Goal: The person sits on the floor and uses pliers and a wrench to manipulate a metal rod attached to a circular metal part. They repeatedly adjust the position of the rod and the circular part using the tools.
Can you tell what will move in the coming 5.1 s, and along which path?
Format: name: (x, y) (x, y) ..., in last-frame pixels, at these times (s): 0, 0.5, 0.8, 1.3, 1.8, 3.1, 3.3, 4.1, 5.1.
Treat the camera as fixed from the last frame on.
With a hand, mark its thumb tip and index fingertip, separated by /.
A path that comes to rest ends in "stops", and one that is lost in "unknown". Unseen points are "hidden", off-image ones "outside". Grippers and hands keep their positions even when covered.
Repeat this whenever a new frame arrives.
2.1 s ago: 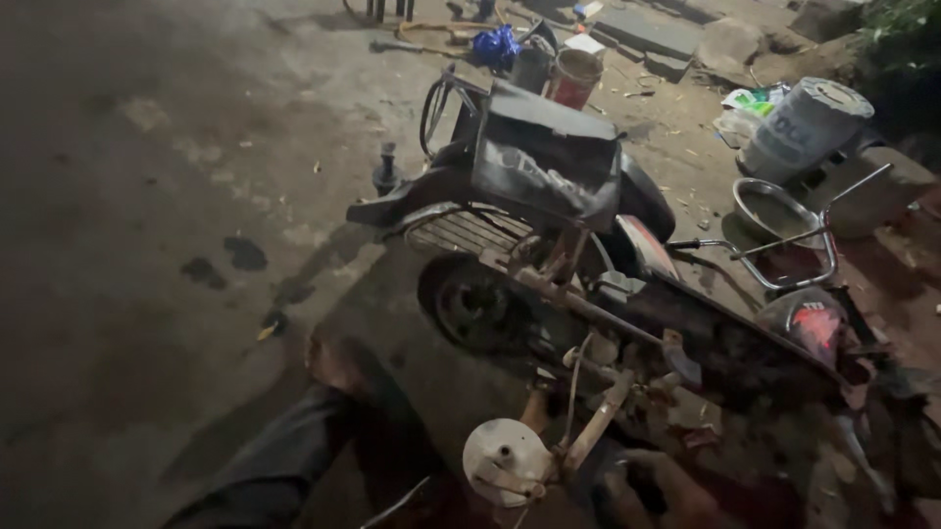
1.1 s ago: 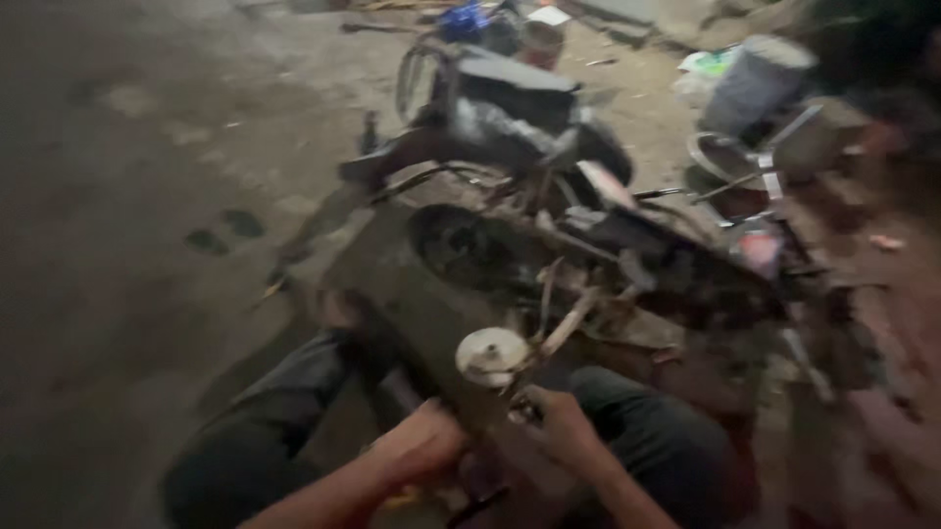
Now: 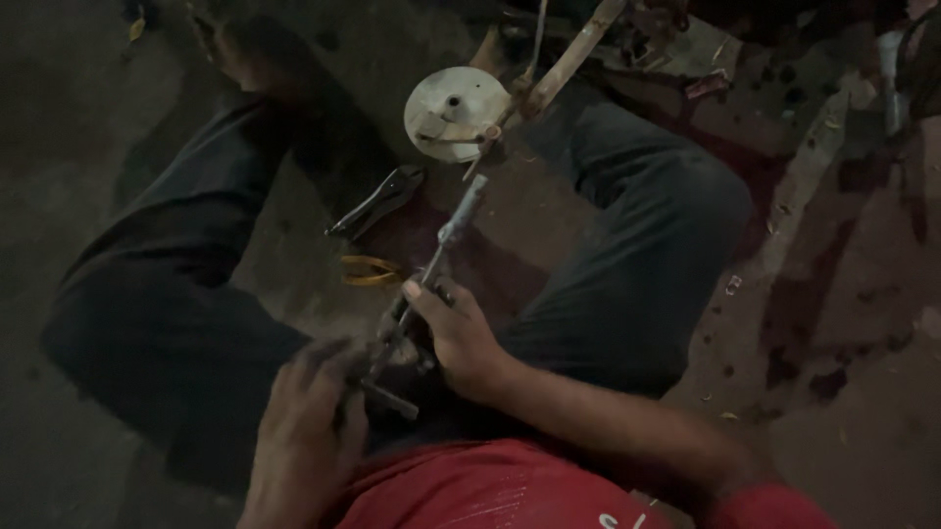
T-handle socket wrench: (428, 282) (430, 276) (431, 256) (419, 259) (425, 261) (439, 276) (476, 271) (439, 264) (445, 253)
yellow-handled pliers: (373, 270) (373, 270) (373, 270) (373, 270) (373, 270) (373, 270) (373, 270) (760, 203) (587, 200)
left hand: (349, 410)/(350, 355) (369, 393)/(369, 351) (370, 374)/(366, 334) (354, 367)/(369, 353) (346, 364)/(367, 382) (347, 277)/(350, 293) (342, 246)/(341, 261) (393, 365)/(377, 350) (382, 358)/(373, 330)
right hand: (409, 285)/(394, 316) (417, 270)/(402, 297) (419, 248)/(406, 273) (414, 248)/(398, 267) (418, 257)/(402, 278) (425, 223)/(438, 227) (445, 242)/(455, 251) (710, 251)/(664, 220) (577, 255)/(561, 215)

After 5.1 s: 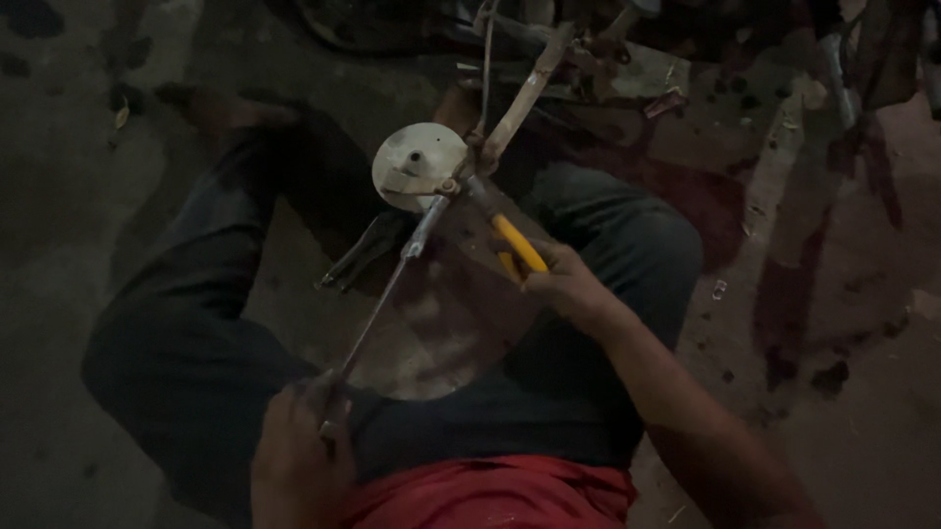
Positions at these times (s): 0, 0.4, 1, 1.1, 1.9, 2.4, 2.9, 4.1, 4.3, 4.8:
T-handle socket wrench: (388, 295) (390, 293) (354, 285) (351, 277) (348, 277) (372, 267) (353, 255) (345, 264) (339, 263) (353, 274)
yellow-handled pliers: (507, 232) (500, 213) (481, 211) (481, 211) (480, 236) (495, 218) (479, 212) (480, 220) stops
round metal brake plate: (419, 166) (433, 164) (435, 151) (437, 149) (440, 176) (458, 159) (440, 149) (441, 160) stops
left hand: (337, 400)/(327, 375) (339, 403)/(332, 374) (267, 357)/(274, 347) (266, 345)/(278, 353) (275, 319)/(268, 323) (301, 366)/(285, 341) (270, 348)/(256, 343) (252, 376)/(229, 340) (241, 346)/(246, 349) (253, 374)/(239, 339)
right hand: (520, 280)/(505, 244) (501, 258)/(496, 218) (477, 259)/(475, 235) (473, 258)/(472, 230) (459, 268)/(463, 251) (474, 260)/(472, 246) stops

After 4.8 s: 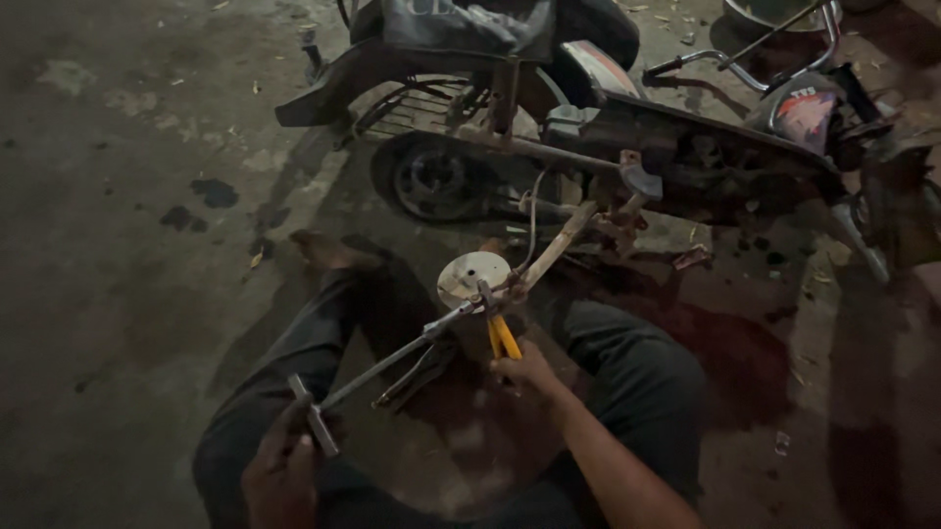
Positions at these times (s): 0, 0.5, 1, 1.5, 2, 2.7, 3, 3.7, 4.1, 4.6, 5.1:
T-handle socket wrench: (393, 359) (397, 364) (392, 354) (398, 359) (402, 362) (404, 352) (426, 341) (394, 346) (390, 350) (401, 356) (401, 356)
yellow-handled pliers: (498, 328) (498, 326) (499, 328) (502, 328) (502, 329) (514, 330) (536, 324) (507, 325) (501, 322) (510, 332) (513, 333)
round metal brake plate: (473, 281) (475, 281) (476, 282) (478, 284) (477, 282) (486, 280) (510, 277) (482, 278) (475, 275) (485, 282) (488, 287)
left hand: (305, 428)/(302, 398) (316, 407)/(313, 411) (311, 414)/(313, 392) (311, 421)/(315, 410) (311, 410)/(308, 403) (319, 384)/(327, 409) (332, 405)/(325, 371) (296, 393)/(304, 396) (307, 392)/(309, 410) (313, 414)/(312, 400) (314, 389)/(333, 405)
right hand: (496, 363)/(503, 353) (496, 363)/(500, 350) (498, 364)/(496, 353) (496, 365)/(496, 353) (498, 365)/(504, 354) (508, 361)/(507, 352) (523, 354)/(522, 344) (500, 359)/(507, 347) (498, 359)/(502, 344) (503, 361)/(509, 351) (506, 362)/(507, 346)

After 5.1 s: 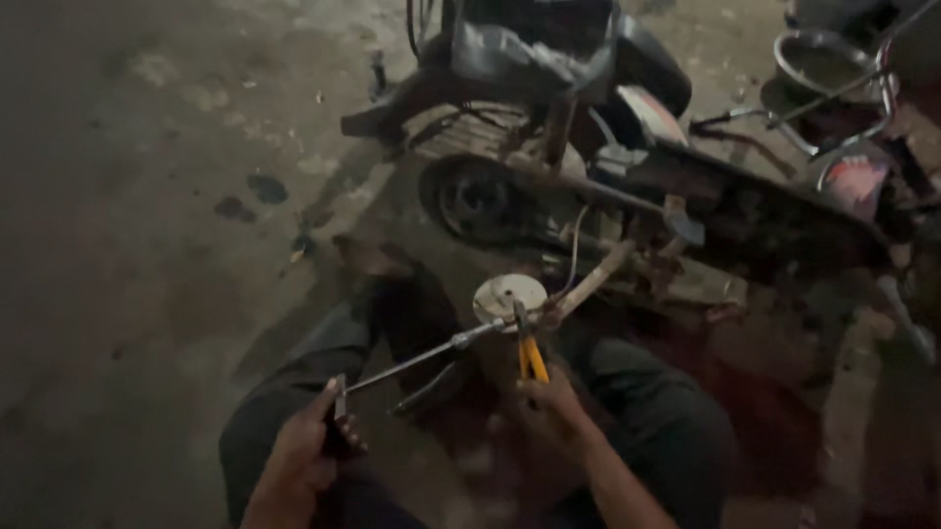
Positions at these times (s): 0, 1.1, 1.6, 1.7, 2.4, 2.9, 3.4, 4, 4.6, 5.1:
T-handle socket wrench: (419, 359) (413, 354) (417, 361) (417, 362) (415, 350) (415, 353) (399, 353) (403, 354) (402, 333) (403, 343)
yellow-handled pliers: (529, 350) (523, 341) (520, 342) (520, 342) (520, 341) (523, 345) (512, 350) (515, 353) (514, 326) (513, 338)
round metal brake plate: (510, 301) (505, 293) (502, 294) (502, 294) (502, 292) (506, 296) (493, 298) (500, 305) (499, 278) (501, 293)
left hand: (331, 380)/(347, 397) (318, 393)/(322, 388) (326, 419)/(342, 377) (327, 427)/(346, 384) (346, 417)/(318, 360) (322, 379)/(342, 396) (313, 343)/(327, 350) (299, 349)/(320, 351) (308, 363)/(331, 363) (315, 354)/(342, 350)
right hand: (519, 378)/(522, 362) (515, 375)/(522, 362) (511, 377)/(519, 363) (511, 377)/(519, 362) (512, 375)/(521, 361) (514, 378)/(521, 364) (515, 379)/(521, 365) (508, 380)/(507, 365) (505, 366)/(510, 347) (507, 375)/(516, 364)

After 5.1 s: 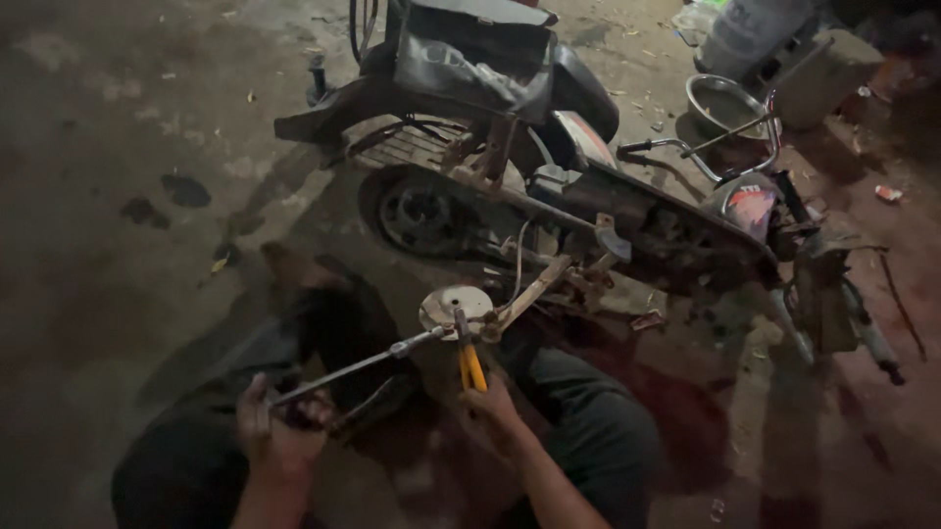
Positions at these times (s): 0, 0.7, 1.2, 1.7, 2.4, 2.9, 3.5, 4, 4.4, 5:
T-handle socket wrench: (356, 366) (354, 356) (346, 346) (360, 380) (360, 365) (361, 369) (372, 376) (360, 368) stops
left hand: (260, 382)/(290, 376) (208, 370)/(253, 360) (278, 407)/(258, 353) (261, 415)/(257, 417) (270, 405)/(270, 394) (271, 411)/(259, 426) (294, 420)/(270, 404) (279, 424)/(260, 390) (271, 408)/(259, 395) (259, 404)/(256, 404)

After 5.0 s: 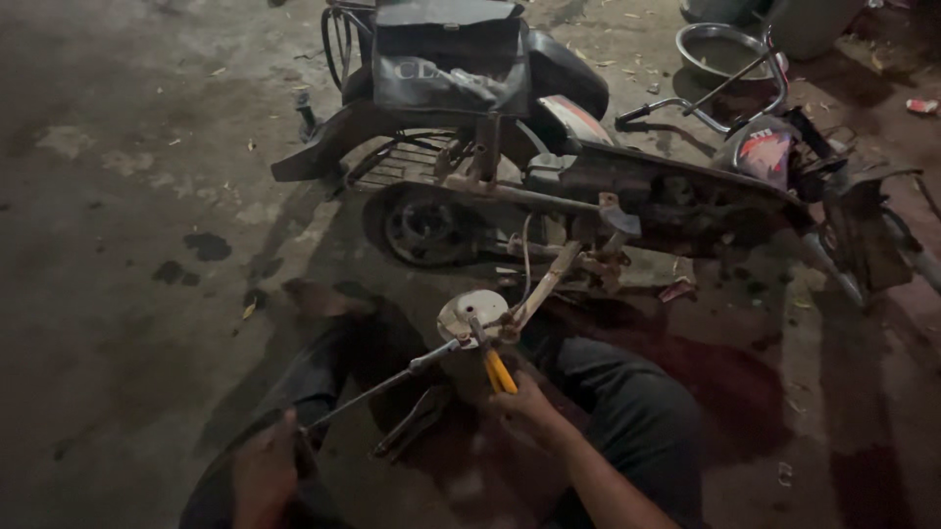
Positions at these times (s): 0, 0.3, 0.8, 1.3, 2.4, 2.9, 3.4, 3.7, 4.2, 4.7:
T-handle socket wrench: (379, 386) (378, 383) (376, 375) (377, 379) (374, 385) (394, 369) (371, 386) stops
left hand: (289, 436)/(287, 436) (295, 427)/(260, 443) (285, 436)/(287, 418) (295, 441)/(291, 432) (291, 444)/(283, 439) (301, 399)/(310, 406) (294, 435)/(289, 416) (295, 431)/(287, 441) (295, 441)/(306, 412) (291, 455)/(288, 424)

